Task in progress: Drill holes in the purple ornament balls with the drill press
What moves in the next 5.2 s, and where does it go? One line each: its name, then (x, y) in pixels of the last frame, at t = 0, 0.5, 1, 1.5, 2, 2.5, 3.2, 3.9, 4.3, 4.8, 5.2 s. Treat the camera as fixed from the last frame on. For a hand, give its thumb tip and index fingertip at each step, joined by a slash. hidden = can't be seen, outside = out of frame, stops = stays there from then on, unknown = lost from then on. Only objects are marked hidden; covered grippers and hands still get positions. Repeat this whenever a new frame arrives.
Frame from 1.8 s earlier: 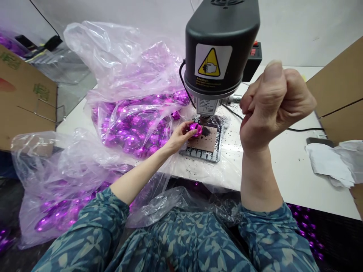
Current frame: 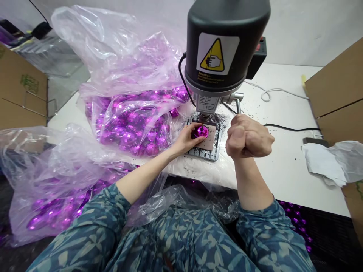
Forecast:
drill press feed lever: (238, 106) (240, 97) (239, 96) (239, 96) (242, 96) (244, 97) (243, 98) (239, 101) (238, 106) (239, 99) (236, 98)
purple ornament ball: (202, 132) (202, 157) (189, 185) hidden hidden hidden hidden hidden hidden hidden hidden
purple ornament ball: (174, 113) (174, 113) (174, 113) (180, 117) (186, 120) (198, 127) (204, 133) (202, 132) (202, 133) (201, 176) hidden
left hand: (205, 138)/(202, 126) (207, 164)/(204, 152) (190, 198)/(196, 192) unknown

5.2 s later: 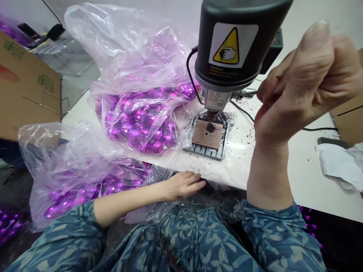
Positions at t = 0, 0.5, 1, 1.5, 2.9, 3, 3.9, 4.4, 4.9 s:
purple ornament ball: hidden hidden (190, 121) (205, 123) (209, 131) (208, 131) (203, 149) hidden hidden

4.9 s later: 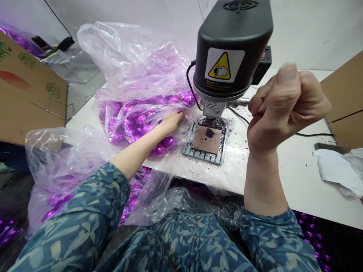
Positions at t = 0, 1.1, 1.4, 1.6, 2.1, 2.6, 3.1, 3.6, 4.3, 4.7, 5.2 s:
drill press feed lever: (244, 102) (249, 104) (248, 104) (248, 104) (245, 107) (243, 111) (247, 106) (244, 104) (246, 102) (248, 104) (249, 105)
purple ornament ball: hidden (206, 134) (208, 137) (208, 136) (208, 136) (207, 137) (205, 142) hidden hidden hidden hidden
purple ornament ball: hidden (183, 116) (183, 116) (183, 116) (183, 116) (183, 116) (183, 116) (183, 116) (185, 121) (203, 134) (211, 135)
right hand: (286, 67)/(264, 115) (286, 75)/(270, 116) (285, 75)/(271, 116) (280, 84)/(267, 121) (260, 109)/(253, 136) (242, 129)/(248, 149) unknown

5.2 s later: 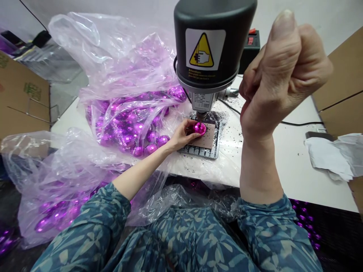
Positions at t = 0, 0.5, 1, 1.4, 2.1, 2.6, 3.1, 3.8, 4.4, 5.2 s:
purple ornament ball: (200, 129) (201, 130) (201, 130) (200, 130) (192, 191) hidden hidden hidden hidden hidden
purple ornament ball: hidden hidden hidden hidden hidden hidden hidden (185, 123) (198, 128) (201, 131)
left hand: (202, 134)/(197, 124) (204, 139)/(200, 125) (205, 138)/(200, 125) (205, 138)/(200, 125) (188, 198)/(198, 204) (172, 115)/(178, 110) unknown

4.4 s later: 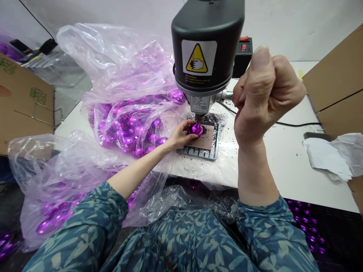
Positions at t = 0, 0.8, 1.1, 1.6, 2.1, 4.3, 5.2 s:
purple ornament ball: hidden hidden hidden hidden hidden (175, 114) (181, 123)
left hand: (199, 136)/(196, 123) (204, 139)/(198, 126) (203, 139)/(198, 126) (204, 139)/(198, 127) (203, 138)/(197, 128) (179, 119)/(176, 117) (177, 118)/(181, 119)
right hand: (256, 53)/(253, 101) (252, 68)/(246, 108) (244, 94)/(239, 127) (232, 114)/(238, 136) (249, 61)/(242, 106) (264, 39)/(250, 101) (260, 44)/(249, 103)

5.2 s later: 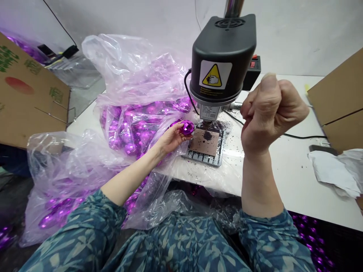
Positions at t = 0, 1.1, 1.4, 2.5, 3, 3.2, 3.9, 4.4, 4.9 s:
purple ornament ball: (187, 128) (201, 135) (205, 139) (205, 138) (205, 139) (199, 144) hidden hidden hidden
purple ornament ball: hidden (179, 129) (179, 129) (179, 129) (179, 129) (179, 129) (175, 124) (186, 129) (200, 133)
left hand: (185, 123)/(188, 124) (204, 142)/(201, 129) (206, 145)/(206, 133) (208, 146)/(205, 133) (208, 146)/(203, 133) (204, 152)/(198, 142) (179, 133)/(183, 130) (188, 129)/(189, 123) (202, 133)/(198, 127)
right hand: (271, 71)/(257, 116) (266, 82)/(259, 116) (266, 84)/(259, 118) (239, 123)/(247, 146) (257, 99)/(247, 129) (265, 81)/(257, 114) (267, 71)/(258, 117) (267, 82)/(259, 117) (266, 86)/(260, 119)

